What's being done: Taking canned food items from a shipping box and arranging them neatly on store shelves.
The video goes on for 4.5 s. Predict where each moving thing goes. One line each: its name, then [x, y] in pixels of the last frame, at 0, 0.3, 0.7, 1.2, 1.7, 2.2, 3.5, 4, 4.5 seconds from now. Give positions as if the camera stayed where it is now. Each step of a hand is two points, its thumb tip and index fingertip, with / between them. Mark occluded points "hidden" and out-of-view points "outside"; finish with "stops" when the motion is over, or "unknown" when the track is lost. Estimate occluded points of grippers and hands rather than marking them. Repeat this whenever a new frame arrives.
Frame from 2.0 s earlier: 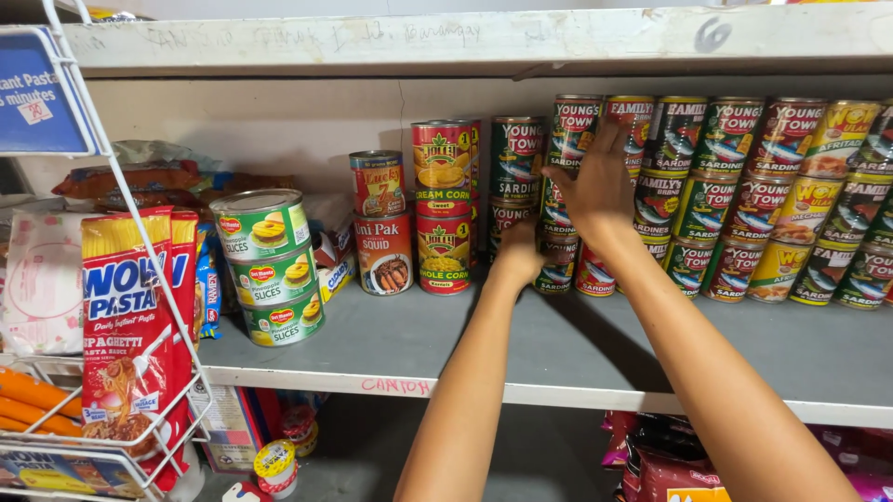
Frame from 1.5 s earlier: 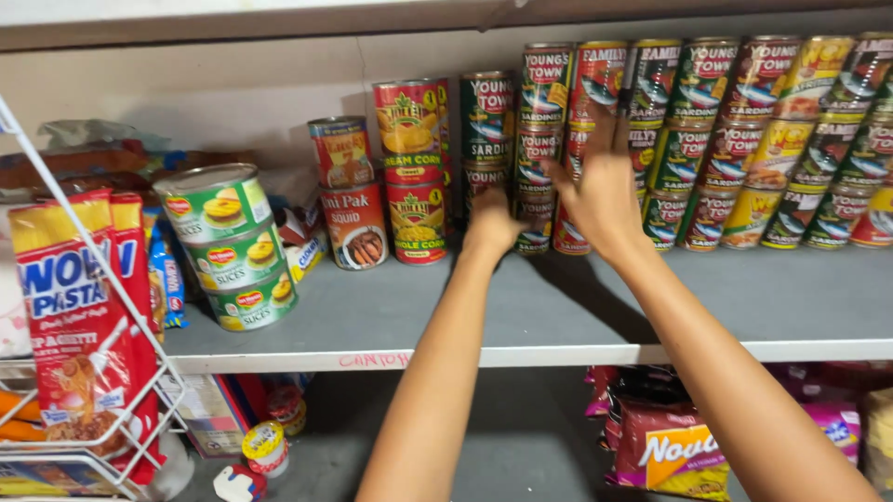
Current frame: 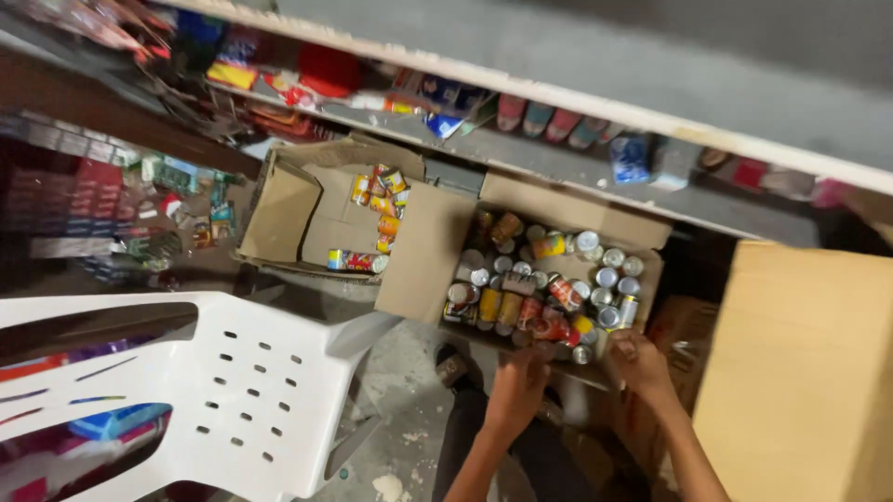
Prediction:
red Family's sardines can: hidden hidden hidden [566, 264] [531, 333] [528, 329] [513, 323] [515, 326] [495, 317]
red and yellow Lucky 7 can: hidden hidden hidden hidden hidden hidden [596, 289] [565, 320] [530, 352]
left hand: [544, 359]/[541, 351] [526, 355]/[524, 348] [541, 363]/[538, 351] [547, 374]/[544, 358] [552, 352]/[557, 346] [552, 352]/[539, 343] [545, 345]/[530, 333] [541, 348]/[530, 338] [511, 337]/[505, 335]
right hand: [611, 347]/[612, 332] [594, 304]/[598, 295] [580, 260]/[595, 247] [578, 280]/[590, 269] [568, 330]/[555, 332] [591, 273]/[616, 270] [619, 296]/[626, 291] [592, 304]/[572, 309] [523, 362]/[535, 343]

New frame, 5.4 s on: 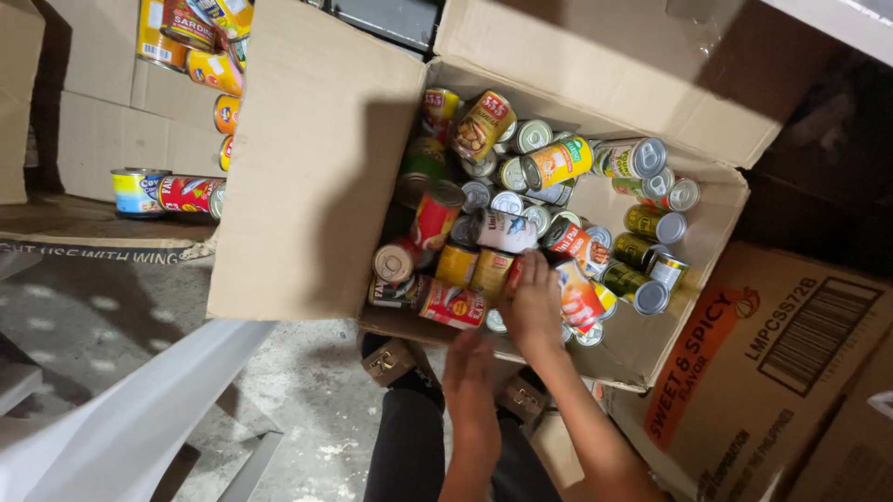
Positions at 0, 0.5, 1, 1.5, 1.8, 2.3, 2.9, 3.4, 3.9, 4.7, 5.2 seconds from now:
orange Uni-Pak squid can: [516, 278] [519, 308] [527, 378] [535, 392] [536, 382] [534, 391] [528, 381] hidden hidden hidden hidden
orange Uni-Pak squid can: [576, 296] [576, 296] [560, 300] [573, 302] [586, 319] [553, 330] [529, 266] [549, 299] outside hidden hidden
orange Uni-Pak squid can: [576, 245] [576, 245] [576, 245] [576, 245] [576, 245] [576, 245] [618, 181] [653, 227] [766, 485] hidden hidden
left hand: [480, 354]/[469, 331] [510, 365]/[499, 344] [554, 386]/[519, 352] [567, 392]/[530, 366] [573, 388]/[541, 360] [575, 379]/[545, 342] [556, 346]/[537, 323] [579, 374]/[553, 337] outside unknown
right hand: [510, 286]/[529, 247] [536, 299]/[534, 293] [596, 331]/[552, 282] [570, 325]/[581, 274] [600, 321]/[586, 321] [570, 341]/[569, 314] [589, 187]/[639, 173] [669, 249]/[688, 223] [750, 414]/[662, 340] unknown

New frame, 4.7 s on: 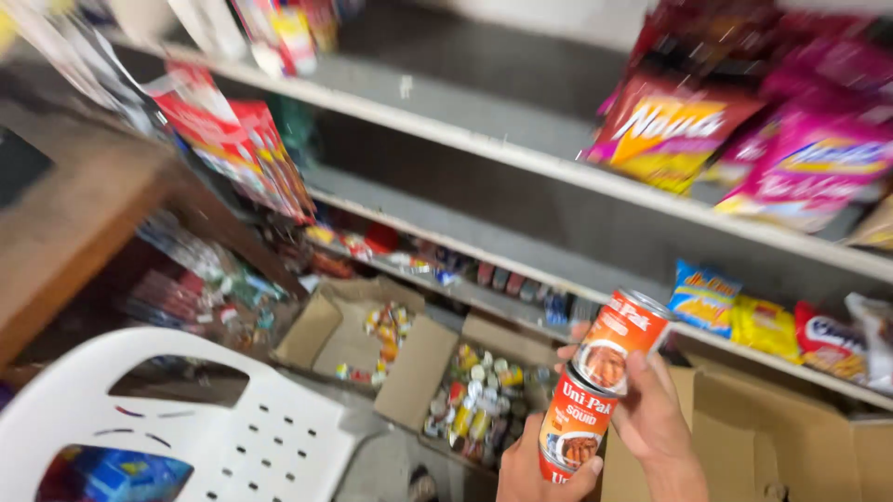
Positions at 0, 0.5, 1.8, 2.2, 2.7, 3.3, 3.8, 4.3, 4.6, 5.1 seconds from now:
orange Uni-Pak squid can: [555, 481] outside [369, 170] [399, 163] [426, 170] [465, 64] outside outside outside outside
orange Uni-Pak squid can: [578, 421] [666, 457] [407, 73] [432, 59] [466, 43] outside outside outside outside outside
orange Uni-Pak squid can: [621, 342] [740, 327] outside outside outside outside outside outside outside outside
left hand: [592, 460]/[561, 421] outside/[647, 455] [420, 133]/[415, 116] [445, 126]/[431, 112] [459, 125]/[475, 98] [523, 4]/outside outside outside outside outside
right hand: [630, 355]/[591, 318] [728, 384]/[688, 319] outside outside outside outside outside outside outside outside

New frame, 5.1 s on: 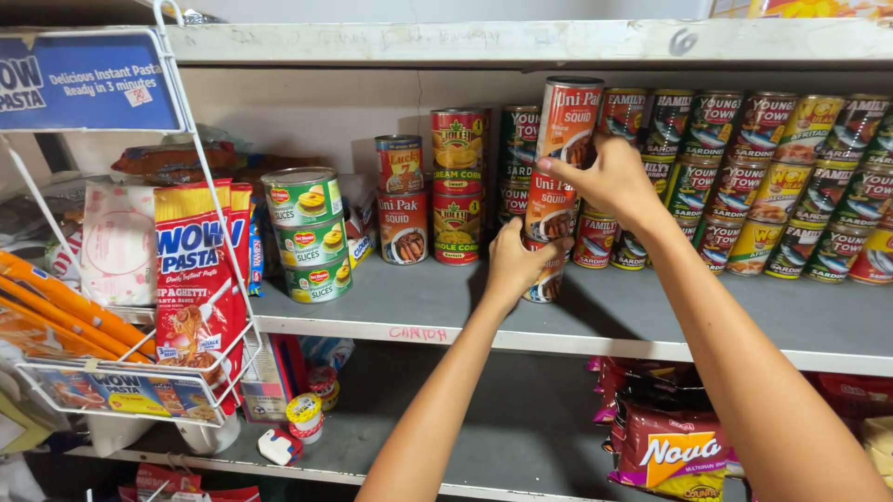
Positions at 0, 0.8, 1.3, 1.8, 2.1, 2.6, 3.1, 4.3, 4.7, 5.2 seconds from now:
orange Uni-Pak squid can: [544, 271] [546, 267] [546, 266] [545, 265] [544, 265] [523, 240] [522, 228] stops
orange Uni-Pak squid can: [553, 206] [553, 204] [557, 199] [552, 202] [547, 198] [530, 185] [526, 176] stops
orange Uni-Pak squid can: [568, 124] [559, 121] [570, 119] [558, 119] [552, 112] [536, 114] [530, 109] stops
left hand: [571, 243]/[538, 232] [564, 242]/[530, 237] [575, 242]/[529, 231] [582, 236]/[530, 236] [560, 237]/[529, 235] [549, 217]/[506, 212] [544, 210]/[504, 203] [540, 205]/[502, 201] [542, 205]/[503, 204] [540, 197]/[501, 203]
right hand: [544, 165]/[572, 160] [539, 169]/[576, 156] [550, 160]/[581, 158] [536, 161]/[574, 157] [532, 156]/[569, 146] [516, 150]/[538, 151] [511, 144]/[557, 100] [503, 143]/[547, 94] [505, 143]/[549, 96] [522, 144]/[558, 98]

